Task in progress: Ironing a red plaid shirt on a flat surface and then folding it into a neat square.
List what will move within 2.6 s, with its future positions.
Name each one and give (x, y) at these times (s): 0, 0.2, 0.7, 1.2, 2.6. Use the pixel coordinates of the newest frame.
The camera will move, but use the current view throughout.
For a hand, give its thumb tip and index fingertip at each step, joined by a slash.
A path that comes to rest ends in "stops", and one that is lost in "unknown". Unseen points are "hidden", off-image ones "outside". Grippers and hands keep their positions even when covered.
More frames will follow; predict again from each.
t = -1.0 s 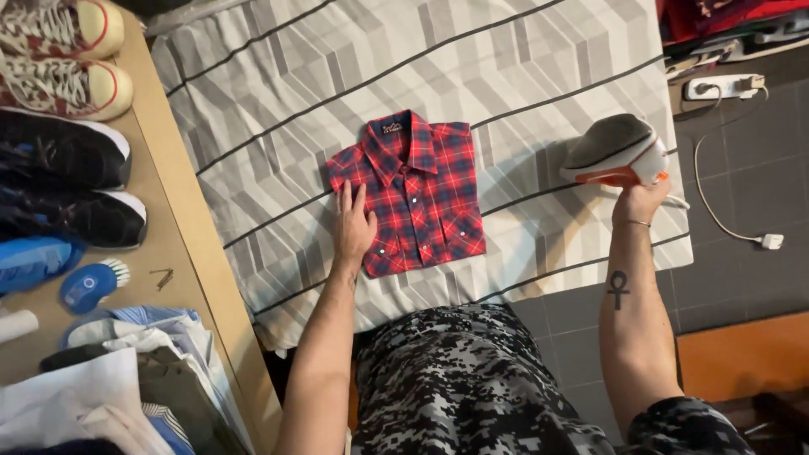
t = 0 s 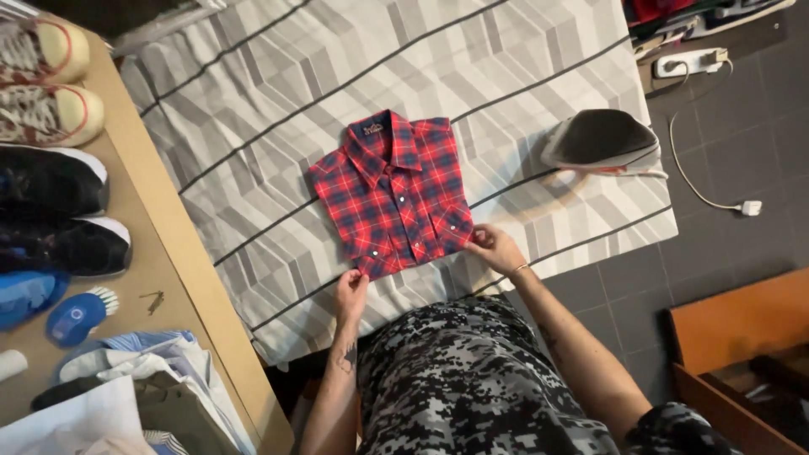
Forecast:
red plaid shirt: (396, 196) (394, 196) (394, 197) (391, 201) outside
left hand: (367, 275)/(362, 274) (369, 277)/(365, 274) (381, 274)/(370, 264) (367, 263)/(355, 263) outside
right hand: (464, 244)/(472, 229) (465, 249)/(469, 240) (451, 250)/(456, 250) (457, 232)/(471, 238) outside

